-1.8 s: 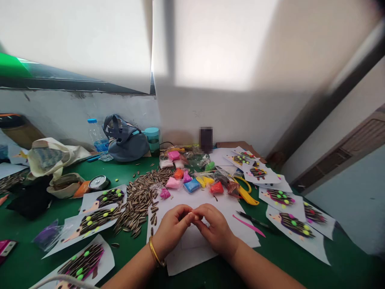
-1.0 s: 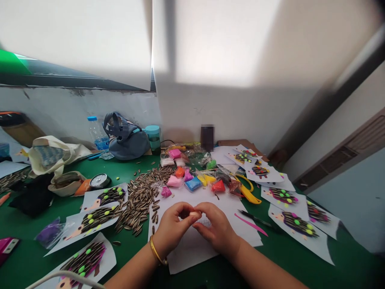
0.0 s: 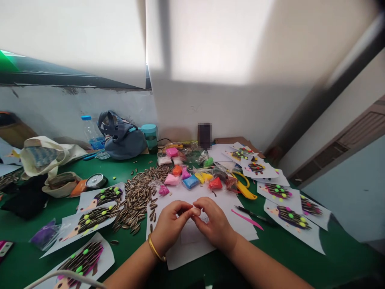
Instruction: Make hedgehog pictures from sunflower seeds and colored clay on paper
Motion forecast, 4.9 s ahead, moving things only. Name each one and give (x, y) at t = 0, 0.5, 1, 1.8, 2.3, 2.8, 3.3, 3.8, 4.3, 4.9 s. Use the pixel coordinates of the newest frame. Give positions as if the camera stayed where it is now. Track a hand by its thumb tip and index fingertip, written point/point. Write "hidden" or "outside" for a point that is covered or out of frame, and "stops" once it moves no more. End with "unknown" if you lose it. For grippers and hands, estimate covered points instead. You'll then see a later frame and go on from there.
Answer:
peach clay lump: (196, 210) (195, 209) (193, 210) (189, 208) (192, 207) (214, 193) (201, 205) (196, 216) (200, 216) (200, 218)
left hand: (195, 210)/(194, 210) (196, 210)/(193, 210) (194, 211)/(195, 210) (191, 209)/(189, 208) (192, 208)/(192, 208) (191, 242)/(196, 206) (197, 223)/(196, 205) (197, 217)/(196, 218) (197, 219)/(199, 213) (197, 220)/(198, 220)
right hand: (195, 215)/(193, 209) (196, 215)/(193, 207) (196, 215)/(193, 212) (195, 216)/(190, 210) (197, 212)/(192, 207) (216, 194)/(212, 192) (207, 210)/(203, 205) (198, 219)/(195, 217) (201, 218)/(198, 218) (202, 220)/(201, 223)

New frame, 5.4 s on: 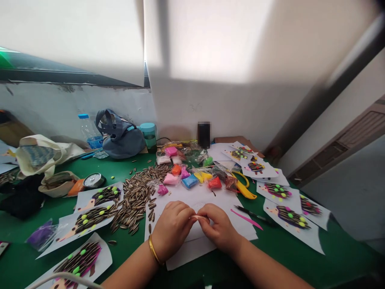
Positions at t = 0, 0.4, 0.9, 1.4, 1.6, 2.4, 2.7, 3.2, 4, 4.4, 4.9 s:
peach clay lump: (196, 217) (195, 220) (199, 215) (200, 215) (201, 216) (200, 215) (210, 199) (224, 195) (224, 200) stops
small flattened peach clay piece: hidden hidden hidden (195, 214) (194, 214) (192, 210) (188, 205) (189, 204) (192, 209) (196, 215) (198, 215)
left hand: (195, 218)/(195, 218) (199, 223)/(192, 224) (192, 214)/(198, 206) (197, 218)/(198, 213) (195, 215)/(197, 213) (192, 212)/(193, 211) (189, 206)/(192, 205) (190, 206)/(191, 202) (193, 211)/(192, 210) (197, 214)/(198, 219) (198, 216)/(199, 219)
right hand: (199, 218)/(198, 222) (198, 222)/(195, 222) (202, 218)/(201, 217) (203, 217)/(201, 219) (203, 216)/(201, 218) (196, 220)/(197, 214) (210, 202)/(207, 193) (224, 193)/(221, 189) (198, 219)/(193, 209) (200, 217)/(195, 215) (199, 216)/(198, 217)

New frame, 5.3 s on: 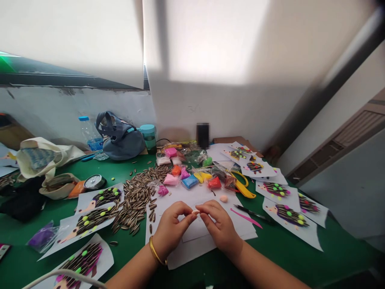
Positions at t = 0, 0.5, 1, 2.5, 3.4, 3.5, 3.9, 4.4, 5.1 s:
left hand: (197, 214)/(193, 217) (197, 216)/(199, 212) (199, 216)/(201, 213) (198, 215)/(198, 213) (196, 213)/(196, 214) (198, 215)/(195, 217) (198, 216)/(197, 215) (197, 213)/(194, 217) (197, 213)/(195, 219)
right hand: (201, 215)/(195, 208) (200, 216)/(196, 217) (199, 216)/(196, 216) (198, 217)/(200, 223) (198, 217)/(198, 222) (198, 219)/(199, 223) (197, 219)/(198, 225) (197, 218)/(197, 222) (201, 216)/(197, 214)

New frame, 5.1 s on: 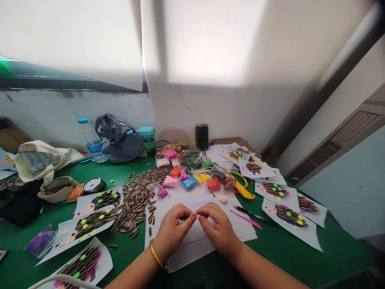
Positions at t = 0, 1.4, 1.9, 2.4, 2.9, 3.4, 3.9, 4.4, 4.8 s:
left hand: (196, 214)/(194, 221) (199, 218)/(197, 218) (199, 223)/(195, 231) (200, 220)/(200, 225) (199, 219)/(197, 227) (199, 219)/(197, 226) (198, 216)/(197, 220) (198, 218)/(194, 223) (197, 214)/(195, 219)
right hand: (200, 217)/(196, 216) (201, 214)/(201, 219) (195, 230)/(191, 217) (195, 227)/(193, 217) (196, 224)/(194, 218) (195, 225)/(193, 218) (198, 220)/(197, 216) (198, 217)/(198, 217) (198, 215)/(201, 221)

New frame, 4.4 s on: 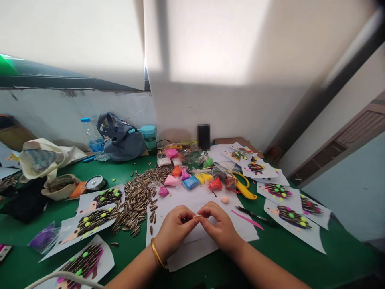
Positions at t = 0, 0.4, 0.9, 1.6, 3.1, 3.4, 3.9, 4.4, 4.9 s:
left hand: (200, 217)/(196, 222) (199, 214)/(196, 219) (201, 220)/(201, 214) (200, 215)/(195, 219) (187, 218)/(190, 213) (188, 231)/(190, 220) (188, 234)/(190, 222) (188, 233)/(191, 221) (187, 235)/(193, 221)
right hand: (200, 217)/(200, 217) (199, 215)/(202, 221) (201, 217)/(204, 222) (204, 218)/(200, 212) (203, 209)/(202, 210) (205, 209)/(203, 207) (197, 214)/(194, 216) (198, 210)/(194, 212) (204, 216)/(193, 212)

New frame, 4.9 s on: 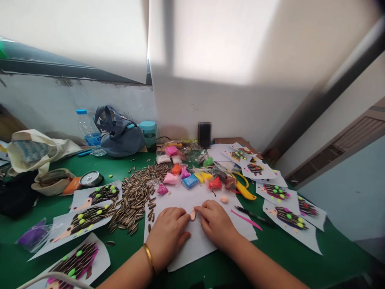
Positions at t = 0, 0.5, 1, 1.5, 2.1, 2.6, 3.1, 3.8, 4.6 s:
left hand: (186, 234)/(192, 220) (186, 233)/(192, 218) (186, 233)/(193, 218) (188, 232)/(192, 211) (192, 234)/(194, 213) (188, 231)/(194, 216) (188, 231)/(195, 218) stops

